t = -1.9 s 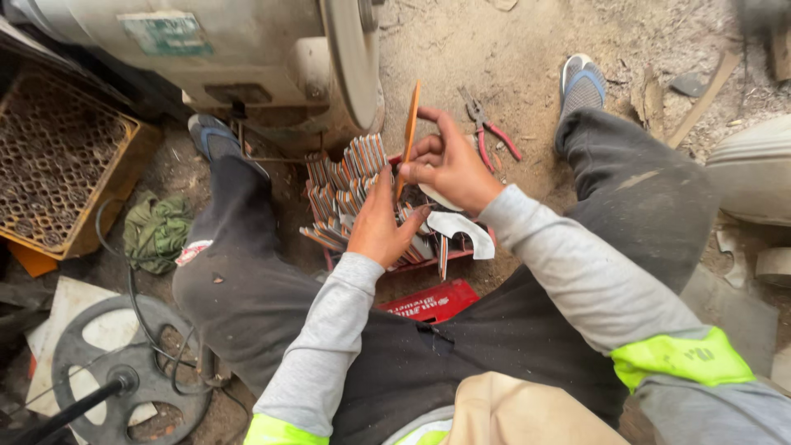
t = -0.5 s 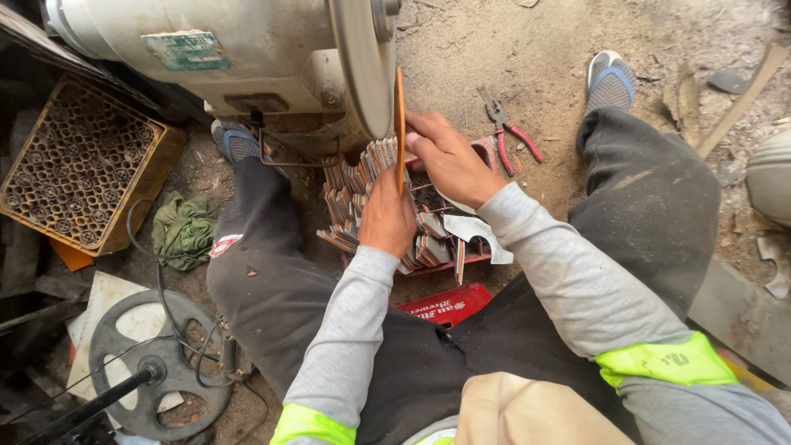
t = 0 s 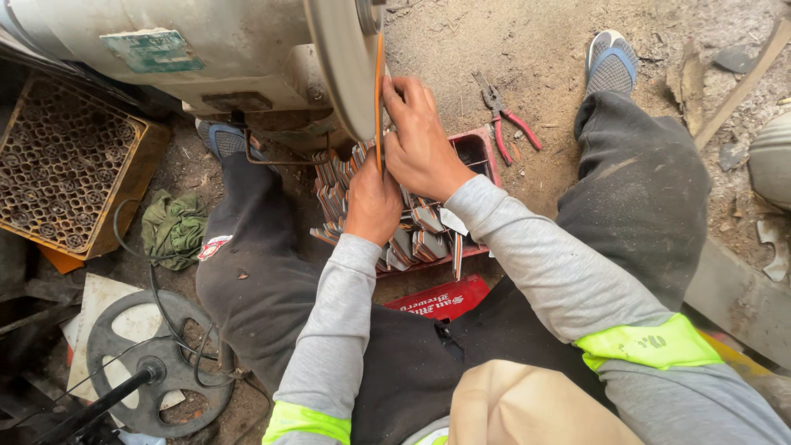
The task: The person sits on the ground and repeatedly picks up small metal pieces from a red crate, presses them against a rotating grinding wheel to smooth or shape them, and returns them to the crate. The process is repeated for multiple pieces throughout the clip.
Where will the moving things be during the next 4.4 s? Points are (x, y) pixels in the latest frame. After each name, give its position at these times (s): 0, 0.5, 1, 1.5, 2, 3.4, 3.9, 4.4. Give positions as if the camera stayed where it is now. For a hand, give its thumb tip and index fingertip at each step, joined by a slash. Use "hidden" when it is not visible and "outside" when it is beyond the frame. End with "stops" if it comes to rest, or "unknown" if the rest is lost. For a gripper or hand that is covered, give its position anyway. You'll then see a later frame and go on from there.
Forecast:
orange curved flat metal piece: (379, 105) (406, 142) (379, 95) (392, 159) (394, 121) (425, 193) (383, 110) (386, 160)
left hand: (389, 166)/(390, 147) (385, 210)/(377, 170) (392, 149)/(393, 137) (386, 214)/(382, 181) (396, 187)/(394, 154) (425, 230)/(400, 177) (400, 171)/(402, 153) (405, 208)/(383, 180)
right hand: (397, 133)/(387, 80) (418, 154)/(395, 132) (400, 122)/(389, 69) (412, 194)/(386, 152) (414, 162)/(393, 101) (456, 179)/(439, 161) (403, 135)/(389, 85) (421, 172)/(395, 147)

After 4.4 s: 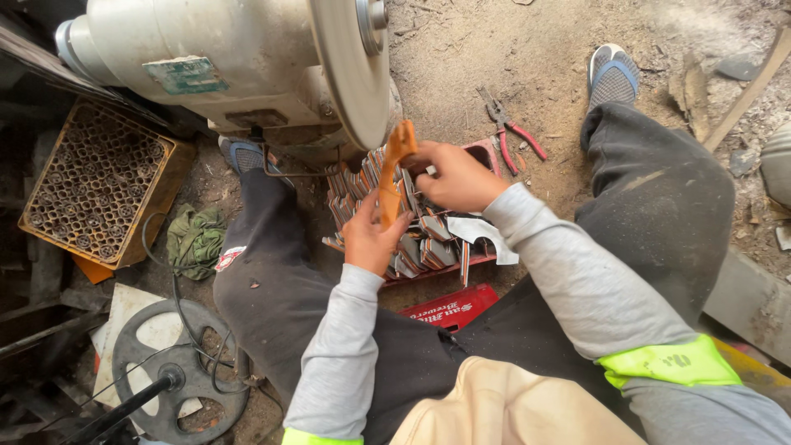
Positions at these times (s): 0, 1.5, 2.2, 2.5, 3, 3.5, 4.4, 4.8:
orange curved flat metal piece: (392, 167) (396, 137) (394, 168) (398, 156) (387, 122) (393, 177) (389, 129) (390, 140)
left hand: (410, 211)/(390, 186) (416, 191)/(407, 163) (410, 211)/(397, 188) (411, 203)/(384, 174) (406, 178)/(407, 158) (396, 223)/(371, 187) (412, 184)/(410, 161) (410, 199)/(410, 183)
right hand: (424, 177)/(400, 154) (419, 151)/(405, 117) (426, 177)/(399, 153) (435, 171)/(410, 158) (409, 137)/(389, 100) (450, 179)/(420, 170) (411, 139)/(393, 101) (413, 154)/(393, 118)

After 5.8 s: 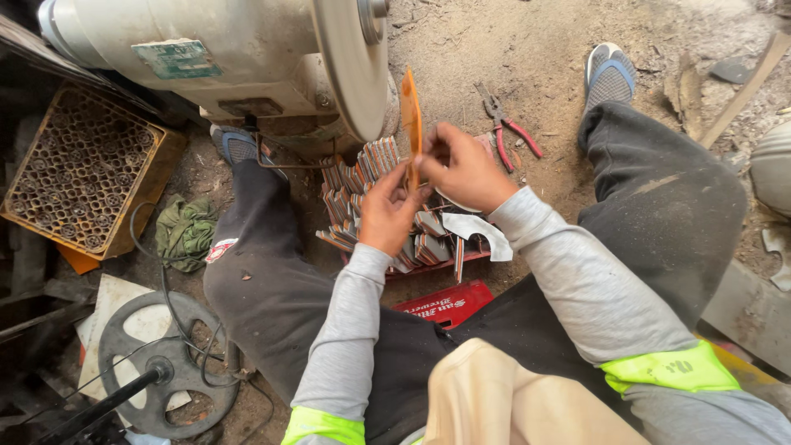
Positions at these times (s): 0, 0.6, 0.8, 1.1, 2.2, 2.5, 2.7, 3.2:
orange curved flat metal piece: (413, 127) (382, 94) (383, 107) (401, 162) (388, 151) (413, 172) (417, 166) (398, 223)
left hand: (426, 195)/(408, 165) (391, 157)/(396, 143) (391, 169)/(396, 155) (401, 219)/(386, 186) (400, 212)/(399, 183) (411, 236)/(428, 215) (401, 219)/(408, 196) (380, 220)/(381, 192)
right hand: (419, 161)/(422, 148) (399, 128)/(391, 75) (398, 141)/(391, 89) (427, 186)/(399, 154) (407, 177)/(395, 131) (434, 160)/(423, 154) (447, 139)/(440, 126) (415, 239)/(414, 228)

